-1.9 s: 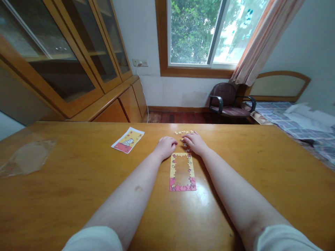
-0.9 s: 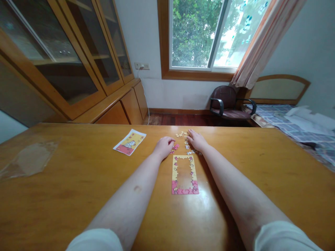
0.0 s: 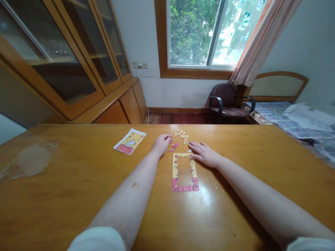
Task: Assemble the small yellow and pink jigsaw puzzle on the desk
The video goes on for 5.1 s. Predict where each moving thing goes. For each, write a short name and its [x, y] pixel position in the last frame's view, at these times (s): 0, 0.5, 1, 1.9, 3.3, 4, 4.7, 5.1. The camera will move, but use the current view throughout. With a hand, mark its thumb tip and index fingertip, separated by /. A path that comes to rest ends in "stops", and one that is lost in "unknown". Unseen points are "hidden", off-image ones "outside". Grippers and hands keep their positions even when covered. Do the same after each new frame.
bunch of white puzzle pieces: [195, 148] [195, 146] [198, 143] [201, 139] [197, 137] stops
left hand: [169, 138]/[172, 138] [169, 138]/[173, 138] [169, 138]/[173, 138] [170, 139]/[173, 139] [171, 139]/[174, 139] [164, 139]/[167, 138] [169, 149]/[172, 142] [175, 153]/[176, 144]
right hand: [191, 155]/[188, 145] [188, 154]/[185, 144] [195, 153]/[191, 147] [192, 142]/[197, 134] [176, 135]/[174, 132] [191, 143]/[190, 137] [177, 186]/[179, 157] [176, 177]/[180, 154]

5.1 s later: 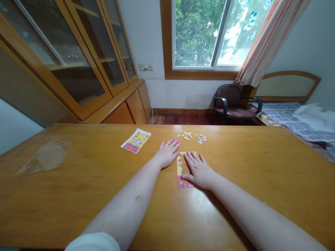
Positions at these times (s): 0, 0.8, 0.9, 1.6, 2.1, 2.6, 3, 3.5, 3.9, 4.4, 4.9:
yellow and pink jigsaw border: [189, 169] [187, 157] stops
pink puzzle piece: hidden hidden hidden hidden [165, 143] [162, 142] [168, 142] [180, 149] [181, 150] [183, 159] [184, 163]
left hand: [179, 153]/[180, 144] [171, 147]/[173, 143] [170, 146]/[171, 141] [167, 143]/[166, 138] [165, 144]/[167, 140] [164, 144]/[164, 144] [169, 142]/[168, 142] [182, 150]/[180, 147] [184, 152]/[179, 149] [177, 149]/[177, 147] [176, 155]/[177, 154]
right hand: [181, 176]/[184, 154] [183, 155]/[183, 143] [184, 153]/[184, 142] [187, 148]/[185, 141] [186, 148]/[185, 141] [187, 148]/[185, 143] [186, 149]/[185, 144] [183, 153]/[185, 151] [183, 152]/[185, 150] [184, 160]/[186, 159] [186, 166]/[187, 165]

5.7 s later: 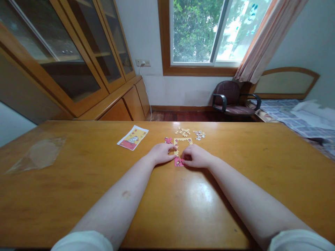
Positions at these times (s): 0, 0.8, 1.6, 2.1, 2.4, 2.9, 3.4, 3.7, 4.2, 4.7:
left hand: [176, 156]/[177, 151] [176, 156]/[177, 151] [176, 156]/[177, 151] [165, 141]/[166, 140] [164, 143]/[165, 141] [165, 144]/[164, 143] [169, 144]/[168, 140] [168, 144]/[168, 140] [167, 144]/[166, 142] [168, 144]/[166, 143]
right hand: [184, 162]/[185, 162] [183, 163]/[181, 165] [184, 161]/[182, 164] [192, 145]/[190, 143] [191, 145]/[189, 145] [189, 146]/[187, 145] stops

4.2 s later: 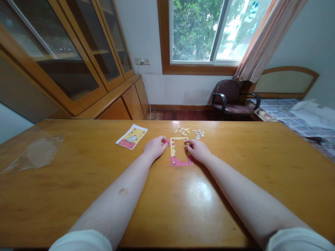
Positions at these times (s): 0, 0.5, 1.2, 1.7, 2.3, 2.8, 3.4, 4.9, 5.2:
pink puzzle piece: [165, 143] [166, 143] [166, 143] [176, 148] [186, 158] [186, 158] stops
left hand: [166, 143]/[165, 141] [167, 143]/[165, 142] [165, 144]/[166, 143] [177, 151]/[176, 149] [185, 161]/[186, 160] [184, 161]/[184, 160] [185, 161]/[187, 161] [167, 143]/[168, 140] [166, 143]/[167, 142]

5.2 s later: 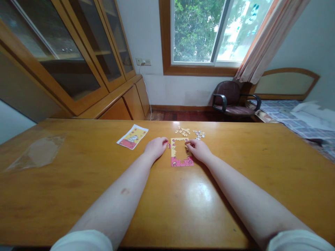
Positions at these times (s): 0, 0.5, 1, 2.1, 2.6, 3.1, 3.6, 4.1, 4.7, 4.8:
pink puzzle piece: hidden [166, 143] [166, 143] [177, 147] [180, 150] [179, 151] [180, 158] [182, 161] stops
left hand: [167, 143]/[167, 142] [167, 143]/[167, 142] [166, 142]/[167, 142] [176, 148]/[176, 145] [178, 150]/[178, 149] [179, 150]/[175, 147] [176, 154]/[177, 153] [175, 159]/[174, 158] stops
right hand: [188, 145]/[186, 144] [188, 146]/[186, 145] [188, 146]/[185, 145] [184, 148]/[181, 146] [182, 150]/[179, 149] [180, 154]/[178, 152] [184, 159]/[183, 157] [187, 162]/[184, 160] stops

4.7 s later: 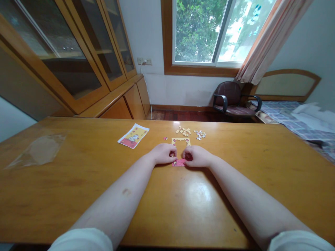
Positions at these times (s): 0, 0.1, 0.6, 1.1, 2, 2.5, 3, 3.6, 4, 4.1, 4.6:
pink and white puzzle piece: [166, 139] [166, 139] [166, 139] [166, 139] [166, 139] [166, 139] [166, 139] [165, 138] [163, 139] [162, 139] [158, 139]
left hand: [176, 158]/[174, 158] [176, 158]/[175, 158] [178, 163]/[182, 164] [175, 150]/[178, 147] [169, 147]/[169, 146] [169, 147]/[169, 146] [157, 141]/[158, 140] [159, 142]/[164, 138] [161, 141]/[164, 138] [161, 141]/[164, 139] [158, 141]/[161, 138]
right hand: [187, 163]/[185, 160] [188, 162]/[185, 160] [187, 156]/[190, 162] [190, 145]/[190, 147] stops

